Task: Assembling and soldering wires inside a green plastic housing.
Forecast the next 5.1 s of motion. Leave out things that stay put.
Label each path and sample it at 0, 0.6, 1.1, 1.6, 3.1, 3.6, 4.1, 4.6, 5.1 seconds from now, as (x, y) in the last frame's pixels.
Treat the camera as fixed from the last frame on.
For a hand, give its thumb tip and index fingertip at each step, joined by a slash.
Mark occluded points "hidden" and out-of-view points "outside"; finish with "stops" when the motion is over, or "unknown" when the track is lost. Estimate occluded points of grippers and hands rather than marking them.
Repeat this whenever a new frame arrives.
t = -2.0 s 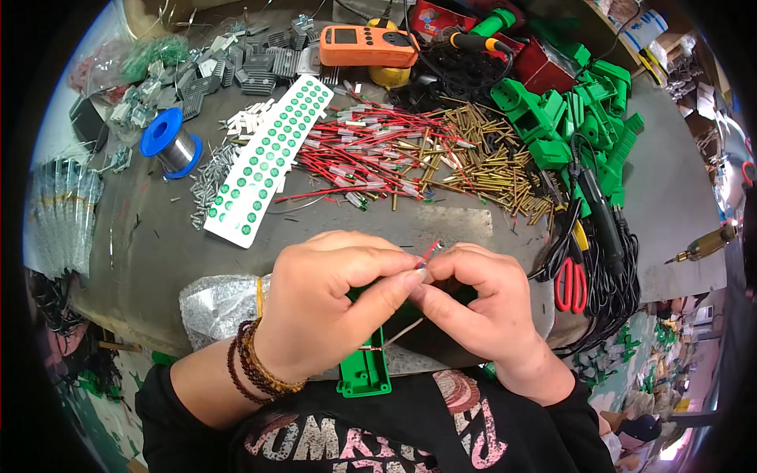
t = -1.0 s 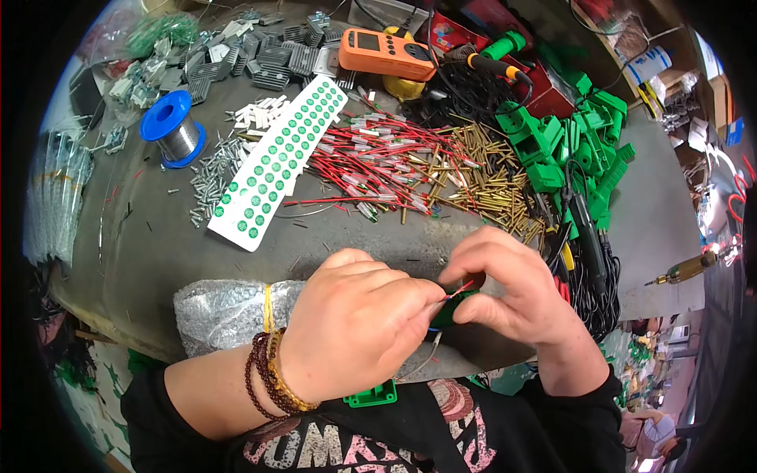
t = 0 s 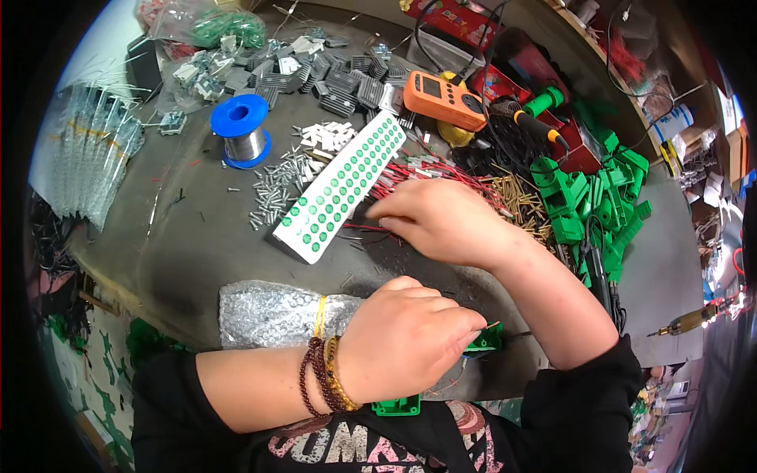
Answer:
green plastic housing with wires and bubble-wrapped blade: (397, 404) (397, 404) (397, 404) (397, 404) (397, 404) (394, 340) (366, 331) stops
white sheet of green round stickers: (343, 187) (338, 187) (324, 177) (342, 186) stops
short white insulating sleeve: hidden hidden hidden (402, 221) hidden (423, 294) stops
thin strand of solder wire: (345, 233) (345, 233) (345, 233) hidden hidden hidden hidden hidden (370, 235)
left hand: (471, 336)/(476, 327) (471, 342)/(472, 330) (470, 342)/(470, 330) (468, 336)/(467, 327) (457, 348)/(476, 316) (359, 382)/(367, 297) (363, 343)/(379, 327) (359, 329)/(369, 323) (359, 236)/(356, 230)
right hand: (394, 222)/(385, 214) (379, 212)/(361, 199) (372, 223)/(362, 209) (415, 227)/(413, 219) (489, 335)/(493, 330) (505, 353)/(516, 334) (459, 359)/(474, 326) (405, 334)/(414, 327) (535, 132)/(544, 112)

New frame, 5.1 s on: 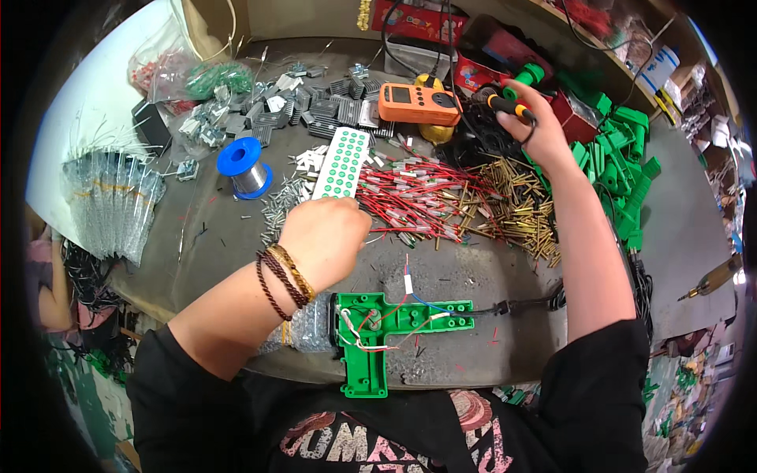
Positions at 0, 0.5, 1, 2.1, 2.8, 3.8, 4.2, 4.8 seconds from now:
white sheet of green round stickers: (342, 168) (338, 160) (322, 186) stops
black and yellow soldering iron: (506, 105) (551, 213) (508, 210) (510, 208) (497, 249) (482, 260) (482, 259) (513, 252)
thin strand of solder wire: (371, 240) (378, 251) (387, 264) (368, 248) (353, 340) (271, 268) (271, 267) (254, 267)
left hand: (352, 241)/(348, 236) (349, 252)/(358, 239) (358, 256)/(370, 255) (351, 245)/(356, 239) (317, 346)/(333, 338) (335, 353)/(345, 341) (329, 351)/(341, 335) (323, 343)/(312, 336)
right hand: (504, 112)/(509, 91) (597, 186)/(576, 185) (550, 181)/(531, 189) (556, 181)/(536, 187) (551, 200)/(523, 203) (540, 207)/(509, 213) (543, 206)/(513, 208) (571, 204)/(543, 203)

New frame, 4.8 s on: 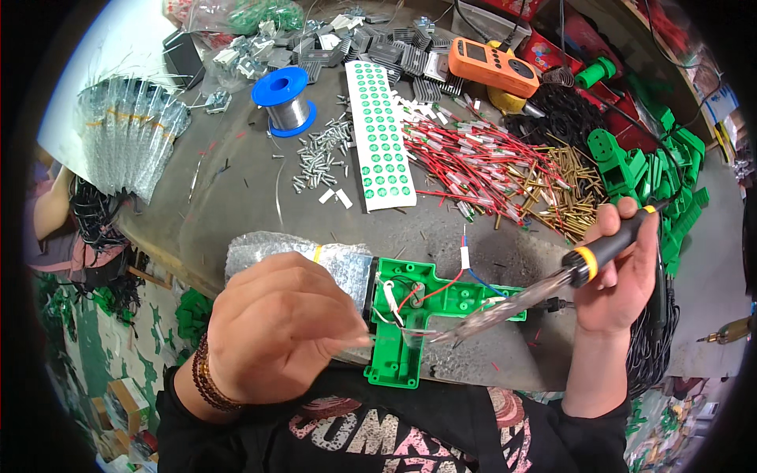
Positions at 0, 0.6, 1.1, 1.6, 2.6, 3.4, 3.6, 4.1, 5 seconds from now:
black and yellow soldering iron: (598, 254) (600, 262) (599, 265) (599, 269) (635, 108) (586, 90) stops
finned aluminium heat sink: hidden hidden hidden hidden hidden hidden hidden (268, 79) (355, 361)
thin strand of solder wire: (280, 215) (354, 221) (350, 215) (347, 219) hidden hidden hidden hidden hidden
left hand: (357, 327)/(348, 320) (408, 318)/(440, 303) (404, 318)/(437, 307) (411, 331)/(436, 318) (367, 338)/(372, 325) (284, 77)/(289, 63) (291, 86)/(296, 70) (265, 86)/(252, 74) (356, 389)/(360, 340)
right hand: (654, 216)/(630, 207) (663, 224)/(637, 212) (665, 223)/(638, 213) (667, 229)/(638, 217) (657, 115)/(646, 103) (553, 275)/(562, 261) (546, 275)/(551, 263) (552, 283)/(559, 272) (416, 382)/(395, 371)

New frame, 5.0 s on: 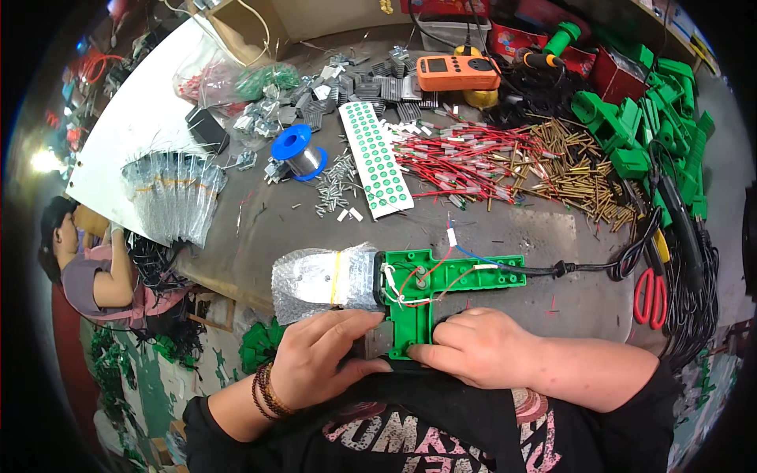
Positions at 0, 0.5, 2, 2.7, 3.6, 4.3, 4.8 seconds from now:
green plastic housing with wires and bubble-wrapped blade: (409, 284) (409, 285) (410, 283) (458, 278) (426, 293) (416, 285) (419, 284)
left hand: (382, 369)/(377, 320) (392, 368)/(381, 315) (389, 365)/(390, 312) (474, 327)/(462, 230) (409, 306)/(404, 299) stops
right hand: (440, 362)/(417, 351) (437, 365)/(419, 356) (440, 375)/(438, 365) (433, 369)/(428, 358) (501, 267)/(511, 263) (458, 287)/(464, 277) (481, 283)/(476, 265)

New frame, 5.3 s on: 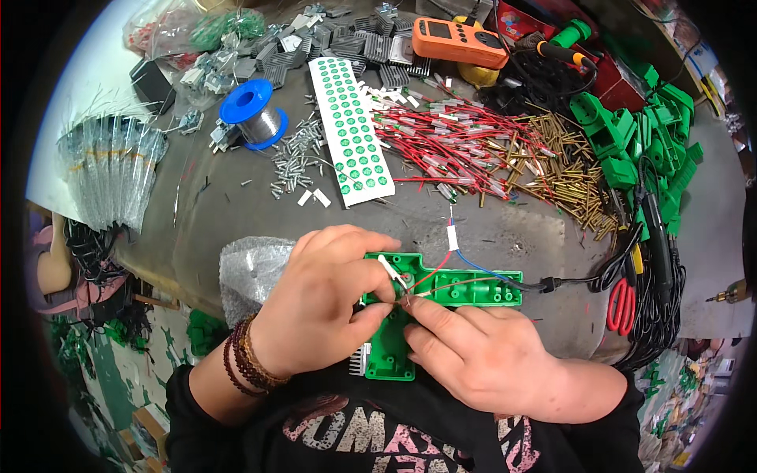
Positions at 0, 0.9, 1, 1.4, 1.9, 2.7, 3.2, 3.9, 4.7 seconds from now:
left hand: (375, 313)/(379, 299) (339, 319)/(386, 281) (342, 320)/(387, 284) (348, 307)/(373, 281) (288, 130)/(293, 106) outside (369, 463)/(389, 452) (318, 320)/(307, 268) (334, 325)/(324, 269)
right hand: (429, 356)/(419, 332) (399, 336)/(383, 310) (396, 335)/(381, 311) (397, 333)/(404, 331) (433, 358)/(409, 347) (456, 359)/(434, 342) (498, 362)/(468, 355) (554, 333)/(532, 309) (505, 333)/(478, 312)

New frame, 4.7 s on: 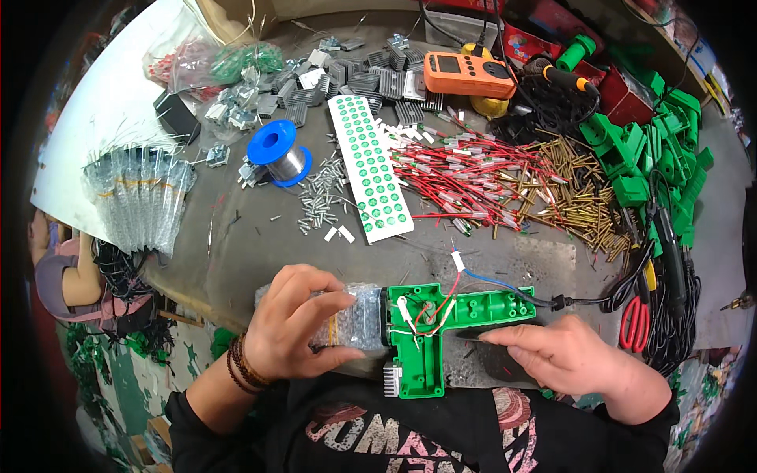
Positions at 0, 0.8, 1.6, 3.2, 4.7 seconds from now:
green plastic housing with wires and bubble-wrapped blade: (414, 317) (413, 315) (420, 314) (430, 314) (415, 314)
small metal thermostat switch: hidden hidden hidden (463, 380) (426, 363)
left hand: (357, 349)/(348, 300) (356, 349)/(332, 317) (354, 346)/(379, 317) (405, 405)/(401, 355) (425, 246)/(420, 226)
right hand: (516, 356)/(489, 337) (479, 361)/(444, 328) (446, 351)/(430, 324) (456, 409)/(466, 363) (613, 147)/(611, 123)

